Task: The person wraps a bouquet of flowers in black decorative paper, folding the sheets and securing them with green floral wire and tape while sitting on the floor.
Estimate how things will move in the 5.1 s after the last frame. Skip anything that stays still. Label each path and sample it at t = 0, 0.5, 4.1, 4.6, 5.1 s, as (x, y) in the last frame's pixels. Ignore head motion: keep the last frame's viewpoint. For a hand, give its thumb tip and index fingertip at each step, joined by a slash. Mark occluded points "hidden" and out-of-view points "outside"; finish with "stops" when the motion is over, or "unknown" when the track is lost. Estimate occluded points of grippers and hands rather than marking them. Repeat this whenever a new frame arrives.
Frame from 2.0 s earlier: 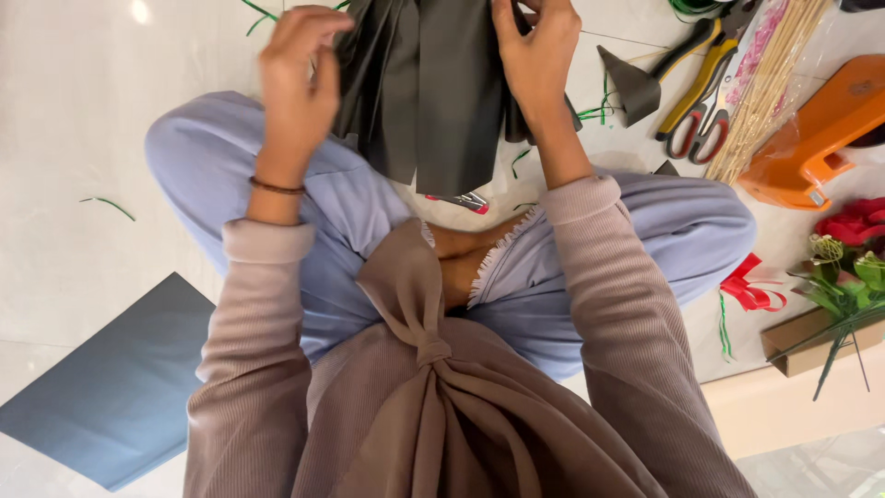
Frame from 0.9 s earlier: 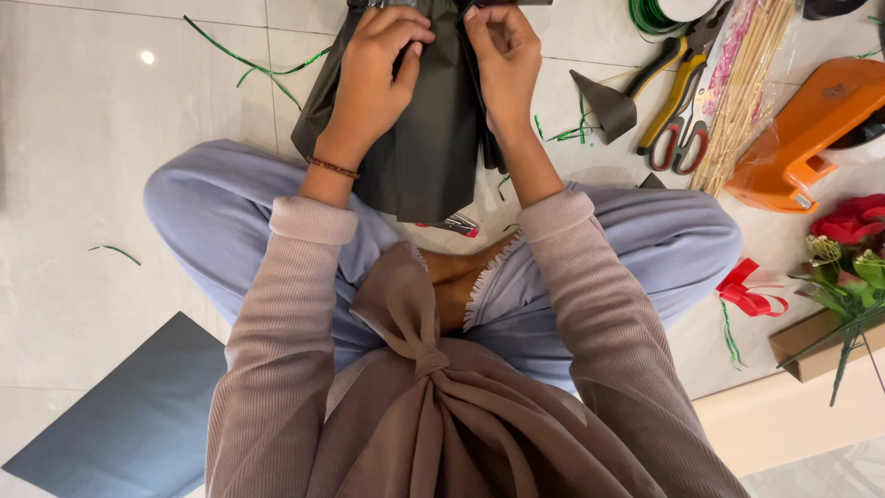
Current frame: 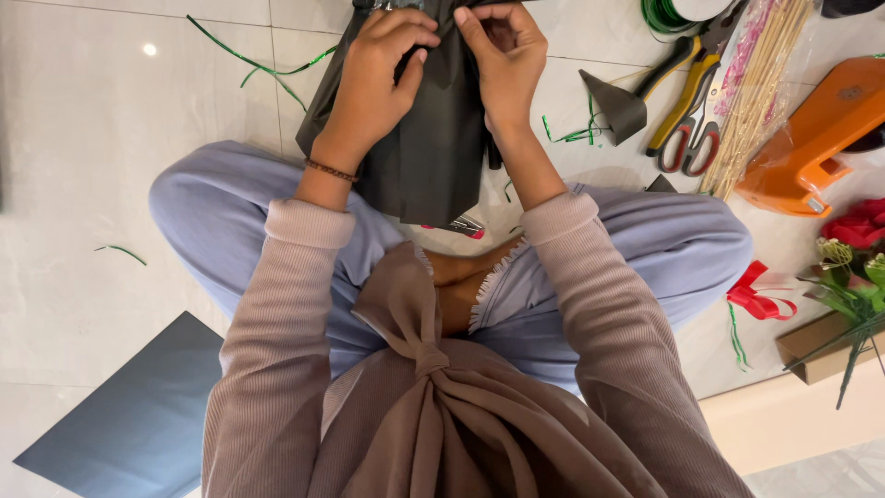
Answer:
folded black paper sheet: (442, 118) (441, 118) hidden (462, 163) (498, 157)
right hand: (461, 19)/(471, 26) (461, 9)/(476, 22) (511, 44)/(524, 31) (489, 186)/(484, 173) (528, 145)/(539, 86)

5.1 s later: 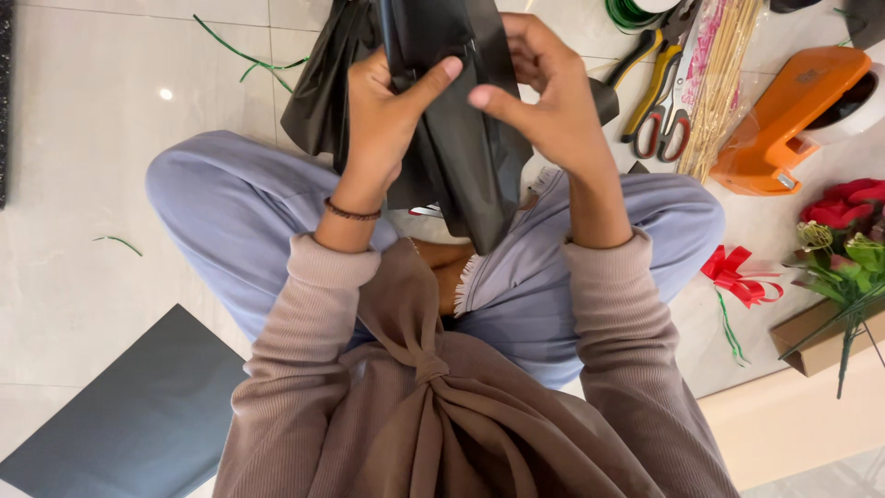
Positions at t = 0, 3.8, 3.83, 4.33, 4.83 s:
folded black paper sheet: (456, 111) hidden hidden hidden (418, 114)
left hand: (455, 69)/(445, 66) (216, 104)/(220, 103) (215, 106)/(218, 104) (216, 109)/(219, 106) (219, 103)/(225, 97)

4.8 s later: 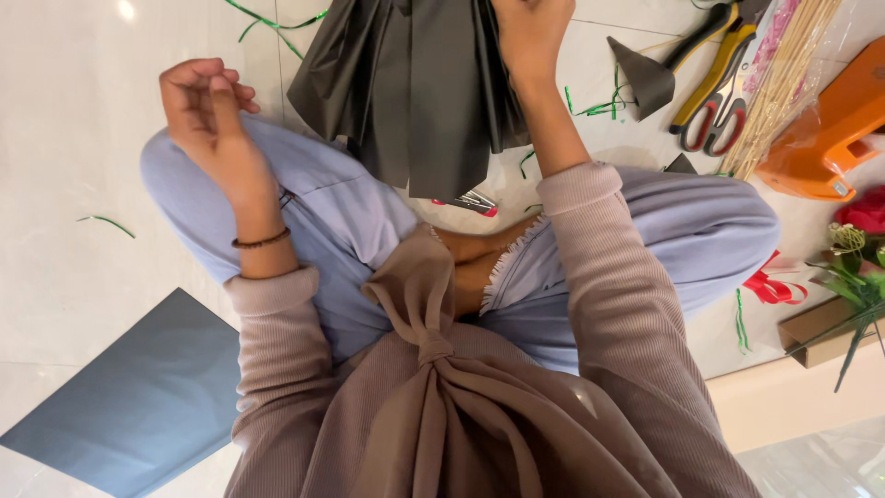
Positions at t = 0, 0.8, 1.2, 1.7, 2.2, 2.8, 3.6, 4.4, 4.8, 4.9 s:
folded black paper sheet: (449, 94) (469, 89) (482, 101) (468, 89) (439, 87) (449, 89) (467, 70) (457, 73) (469, 77) (478, 77)
left hand: (221, 87)/(228, 79) outside outside outside outside outside outside outside outside outside
right hand: outside/(534, 2) outside outside outside outside outside outside (798, 213)/(798, 213) (643, 63)/(637, 71) (575, 13)/(571, 23)

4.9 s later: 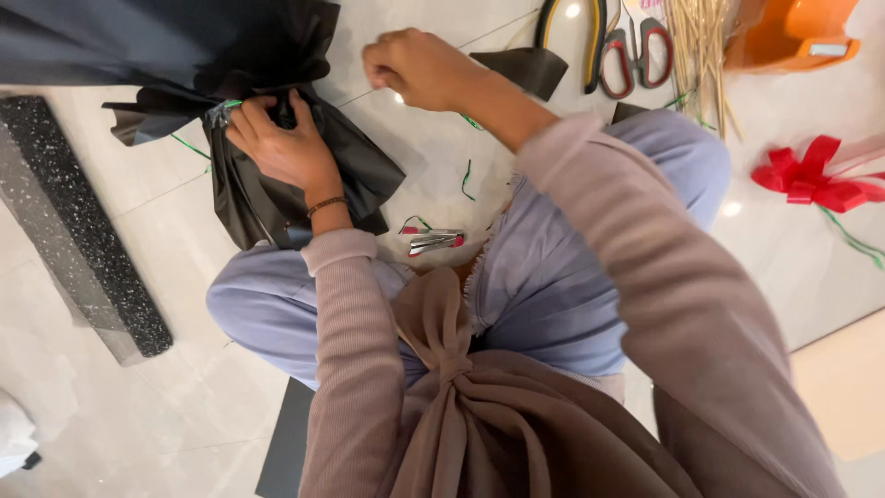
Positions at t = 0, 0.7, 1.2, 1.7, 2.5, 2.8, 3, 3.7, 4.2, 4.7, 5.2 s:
black paper-wrapped bouquet: (238, 76) (240, 89) (241, 94) (239, 98) (233, 95) (231, 96) (232, 97) (239, 99) (224, 92) (212, 73) (212, 73)
folded black paper sheet: (353, 159) (351, 160) (348, 162) (348, 162) (343, 162) (339, 163) (337, 163) (340, 165) (320, 169) (322, 161) (328, 161)
left hand: (290, 94)/(275, 113) (288, 100)/(274, 120) (286, 104)/(273, 122) (283, 105)/(272, 122) (262, 119)/(261, 124) (263, 122)/(260, 128) (264, 121)/(261, 127) (263, 120)/(262, 126) (263, 102)/(257, 117) (263, 97)/(257, 111) (264, 95)/(255, 104)
right hand: (376, 80)/(372, 92) (306, 86)/(316, 89) (300, 86)/(330, 81) (281, 89)/(321, 77) (317, 91)/(327, 100) (309, 80)/(317, 72) (308, 76)/(318, 73) (305, 89)/(312, 82) (296, 104)/(261, 93) (365, 91)/(352, 87) (833, 15)/(814, 20)

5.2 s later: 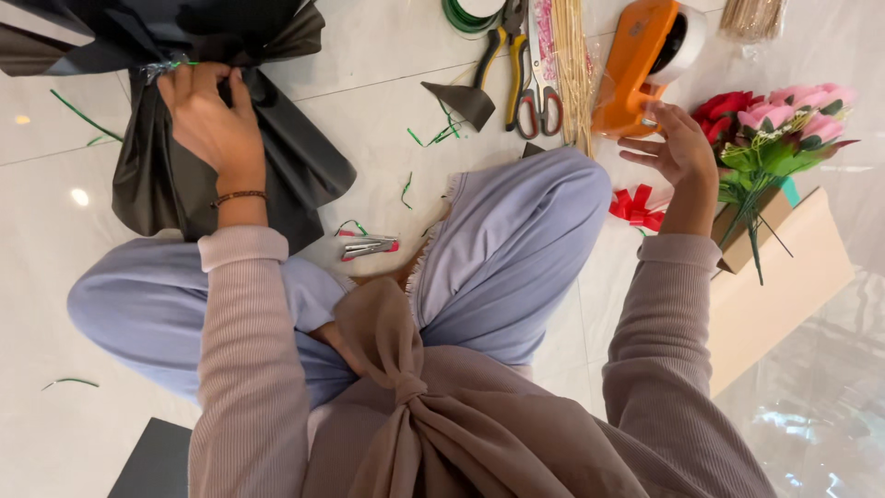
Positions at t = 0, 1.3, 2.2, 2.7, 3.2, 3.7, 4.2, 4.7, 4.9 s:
folded black paper sheet: (290, 149) (273, 142) (294, 141) (289, 140) (284, 148) (277, 146) stops
left hand: (236, 72)/(228, 76) (234, 86)/(214, 86) (235, 92)/(219, 89) (227, 89)/(219, 79) (223, 92)/(189, 64) (175, 202)/(168, 193) (196, 272)/(198, 268) (236, 218)/(201, 182) (217, 171)/(188, 133)
right hand: (653, 109)/(642, 112) (217, 113)/(211, 100) (254, 64)/(246, 59) (252, 98)/(224, 85) (261, 105)/(214, 78) (283, 108)/(192, 82) (284, 133)/(197, 97) (769, 292)/(774, 272) (732, 300)/(732, 288)

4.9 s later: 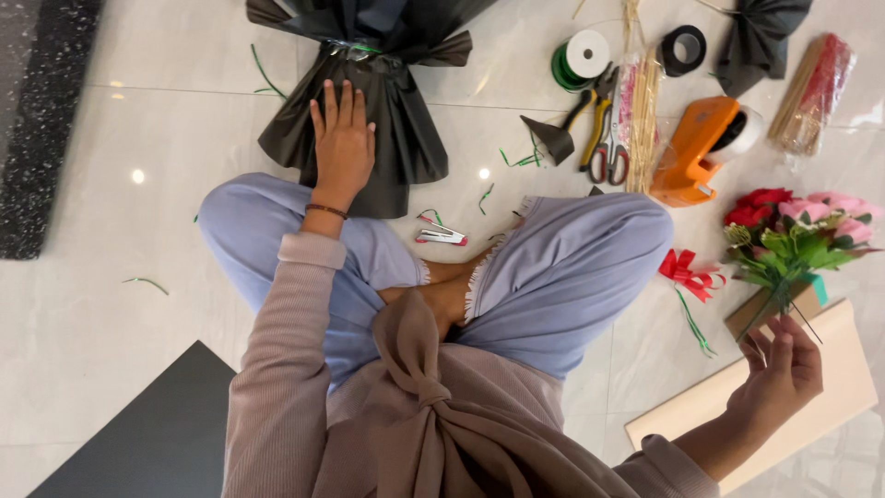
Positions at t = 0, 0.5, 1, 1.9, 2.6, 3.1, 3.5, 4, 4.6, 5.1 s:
black paper-wrapped bouquet: (362, 37) (362, 37) (362, 37) (362, 37) (362, 37) (362, 37) (362, 37) (362, 37) (387, 17) (390, 23)
folded black paper sheet: (398, 127) (398, 127) (398, 127) (398, 127) (398, 127) (398, 127) (398, 127) (398, 127) (398, 141) (406, 146)
green floral wire on a white spool: (582, 59) (582, 59) (582, 59) (582, 59) (582, 59) (582, 59) (588, 52) (593, 39) (591, 58) (587, 45)
left hand: (374, 126)/(364, 93) (344, 147)/(337, 101) (355, 119)/(354, 82) (406, 102)/(400, 59) (351, 164)/(353, 137) (276, 214)/(290, 200) (280, 231)/(295, 222) (259, 140)/(265, 132) (339, 56)/(344, 60) (347, 59)/(360, 71)
right hand: (785, 343)/(785, 331) (436, 164)/(424, 144) (372, 119)/(356, 75) (722, 295)/(727, 282) (590, 107)/(607, 79) (562, 92)/(591, 68) (560, 91)/(576, 79) outside (491, 116)/(492, 118) (423, 79)/(418, 80)

